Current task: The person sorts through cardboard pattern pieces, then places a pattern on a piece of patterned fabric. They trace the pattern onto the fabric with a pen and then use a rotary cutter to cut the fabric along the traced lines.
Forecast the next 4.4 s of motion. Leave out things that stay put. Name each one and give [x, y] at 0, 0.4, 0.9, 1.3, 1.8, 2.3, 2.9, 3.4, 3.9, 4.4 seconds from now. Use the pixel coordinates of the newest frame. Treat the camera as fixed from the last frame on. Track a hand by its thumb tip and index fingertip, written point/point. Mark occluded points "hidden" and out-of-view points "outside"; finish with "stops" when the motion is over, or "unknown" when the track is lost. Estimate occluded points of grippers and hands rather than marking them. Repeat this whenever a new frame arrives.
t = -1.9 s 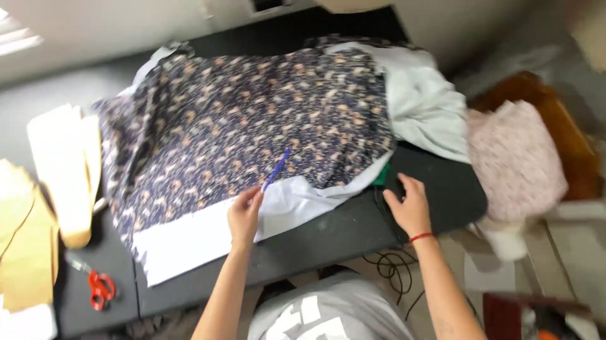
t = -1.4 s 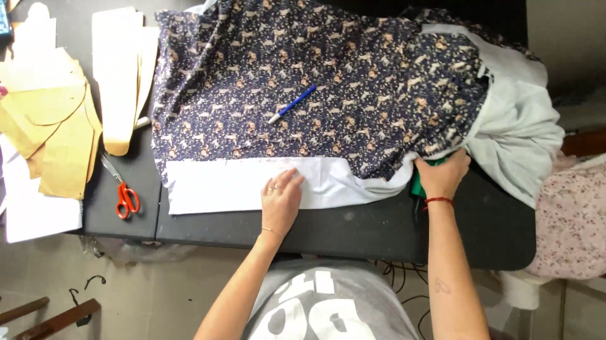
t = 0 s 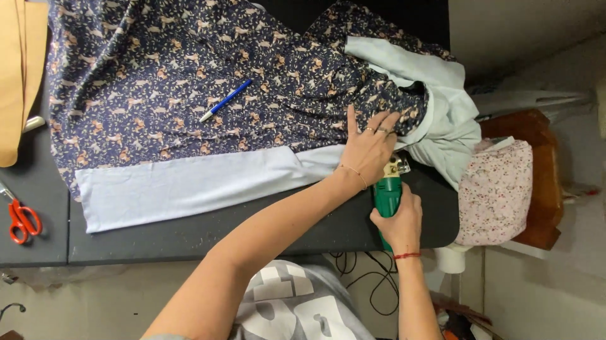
green electric rotary cutter: [388, 194] [400, 249] [332, 242] [305, 236] [300, 238] [300, 238] [304, 254] [267, 243] [268, 239] [272, 223]
navy patterned fabric: [232, 85] [236, 89] [244, 98] [244, 98] [224, 96] [186, 103] stops
left hand: [379, 155]/[392, 139] [350, 187]/[368, 175] [229, 219]/[234, 209] [92, 221]/[76, 214] [108, 208]/[99, 216] [108, 211]/[102, 200] [252, 235]/[264, 224] [231, 219]/[233, 204] [233, 221]/[233, 208] [235, 223]/[237, 211]
right hand: [376, 212]/[402, 186] [399, 259]/[404, 237] [328, 260]/[341, 230] [302, 249]/[310, 222] [308, 170]/[314, 170] [301, 217]/[313, 210] [297, 262]/[304, 253] [255, 248]/[279, 238] [255, 241]/[280, 233] [260, 232]/[282, 213]

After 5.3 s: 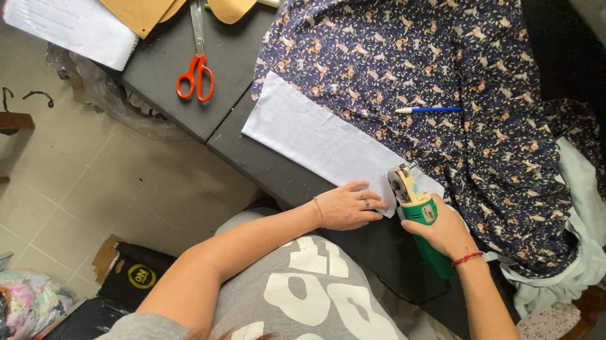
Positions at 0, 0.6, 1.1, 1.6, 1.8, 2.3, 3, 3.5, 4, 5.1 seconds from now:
green electric rotary cutter: [419, 212] [404, 187] [404, 168] [410, 146] [402, 141] [377, 130] [359, 102] [347, 92] [338, 97] [300, 97]
left hand: [370, 219]/[380, 216] [351, 168]/[360, 162] [351, 167]/[356, 162] [346, 164]/[350, 163] [345, 163]/[349, 163] [346, 165]/[350, 161] [303, 137]/[312, 135] [237, 114]/[237, 104] [249, 115]/[248, 99] [251, 120]/[249, 100]
right hand: [396, 224]/[421, 209] [380, 195]/[405, 174] [382, 180]/[403, 162] [413, 168]/[409, 143] [403, 163]/[400, 129] [373, 152]/[379, 124] [363, 127]/[360, 98] [359, 113]/[343, 70] [347, 121]/[340, 95] [291, 121]/[306, 95]

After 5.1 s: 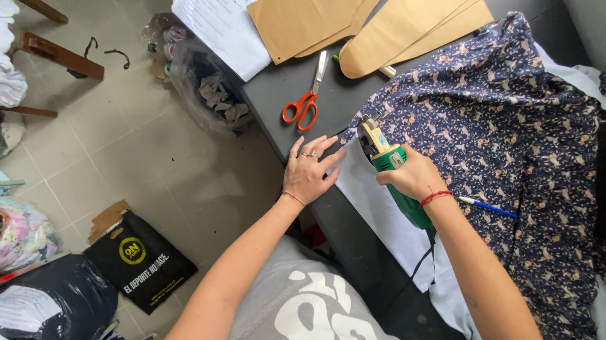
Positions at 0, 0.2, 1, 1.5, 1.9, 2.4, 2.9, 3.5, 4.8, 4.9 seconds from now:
green electric rotary cutter: [389, 165] [382, 153] [298, 224] [308, 206] [327, 197] [319, 201] [313, 176] [320, 187] outside outside
small fabric scrap: hidden hidden hidden hidden hidden [323, 140] [322, 137] [273, 118] [312, 172] [254, 162]
left hand: [337, 168]/[344, 152] [337, 166]/[343, 151] [304, 160]/[320, 156] [303, 157]/[313, 157] [302, 154]/[313, 155] [302, 147]/[317, 147] [302, 136]/[310, 142] [236, 110]/[252, 114] [282, 173]/[274, 171] [240, 140]/[231, 139]
right hand: [374, 182]/[392, 163] [366, 170]/[386, 152] [285, 207]/[300, 222] [295, 188]/[310, 205] [303, 177]/[329, 197] [298, 179]/[323, 200] [305, 145]/[321, 185] [309, 168]/[329, 185] outside outside

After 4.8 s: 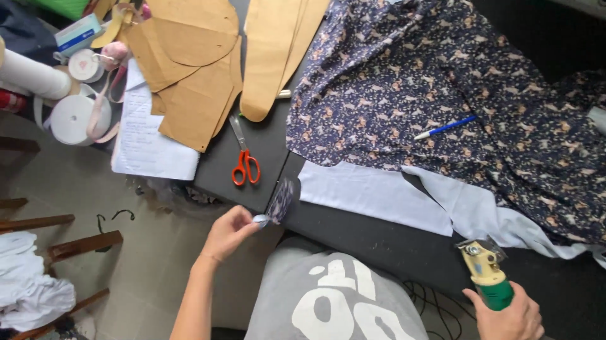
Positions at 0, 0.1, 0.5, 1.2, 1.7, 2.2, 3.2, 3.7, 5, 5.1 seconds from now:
blue pen with white cap: [445, 127] [445, 127] [445, 127] [436, 122] [421, 129] [378, 157] [377, 152] [439, 160] [447, 194] [448, 192]
green electric rotary cutter: [490, 281] [496, 282] hidden hidden hidden hidden hidden [485, 263] stops
small fabric scrap: [278, 204] [236, 227] hidden hidden hidden hidden hidden hidden hidden hidden
roll of masking tape: hidden hidden hidden hidden hidden hidden [227, 29] [322, 103] [341, 193] [341, 191]
stack of wide cardboard patterns: [192, 71] [192, 71] [192, 71] [184, 57] [176, 43] [189, 49] [174, 29] stops
stack of long tapered cardboard patterns: [276, 52] [276, 52] [276, 52] [276, 52] [273, 7] [278, 24] stops
left hand: [256, 222]/[248, 225] [214, 220]/[207, 224] [168, 210]/[163, 199] [195, 140]/[192, 131] [241, 98]/[244, 72] [242, 116]/[233, 109] [226, 72]/[228, 69] [303, 116]/[305, 119] [343, 200]/[329, 210] [343, 198]/[329, 209]
right hand: [468, 294]/[511, 292] [473, 294]/[518, 291] [468, 176]/[469, 162] [450, 141]/[443, 129] [427, 136]/[423, 126] [378, 163]/[378, 154] [371, 163]/[378, 150] [383, 163]/[404, 154] [361, 173]/[364, 195] [363, 171]/[366, 195]

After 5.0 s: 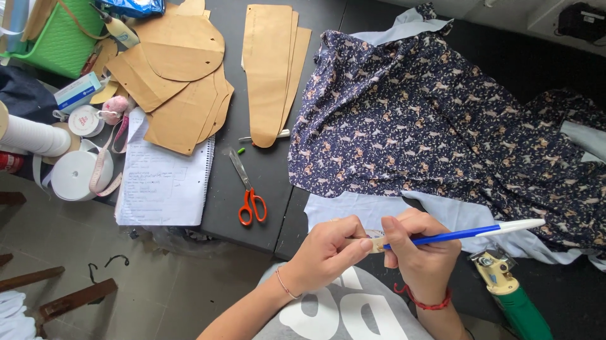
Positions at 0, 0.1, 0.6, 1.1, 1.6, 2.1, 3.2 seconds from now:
blue pen with white cap: [466, 233] [466, 231] [468, 228] [394, 257] [384, 251] [342, 227] [373, 224]
pale blue cut fabric piece: [358, 210] [358, 210] [358, 210] [358, 210] [358, 210] [358, 210] [125, 185]
roll of masking tape: [371, 242] [372, 240] [373, 236] [348, 201] [301, 180] [272, 167] [246, 180]
left hand: [367, 242]/[354, 251] [367, 241]/[354, 251] [367, 237]/[354, 248] [355, 215]/[347, 226] [349, 204]/[346, 209] [284, 174]/[291, 162] [105, 191]/[103, 187]
right hand: [384, 219]/[389, 239] [386, 216]/[391, 238] [393, 211]/[397, 235] [365, 214]/[364, 204] [363, 210]/[362, 213] [343, 221]/[346, 217] [352, 217]/[359, 222]

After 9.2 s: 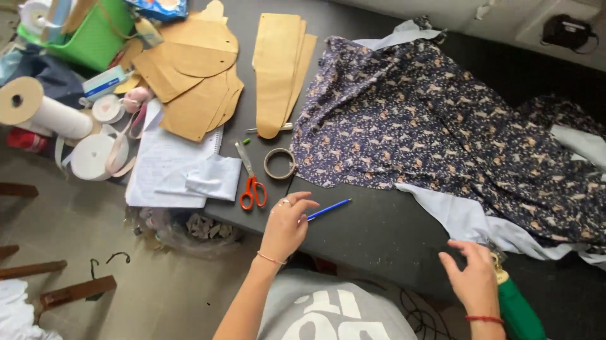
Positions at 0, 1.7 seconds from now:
navy patterned fabric: [431, 132] [454, 114]
left hand: [299, 217]/[314, 209] [312, 112]/[324, 113]
right hand: [445, 256]/[450, 244] [603, 206]/[593, 183]

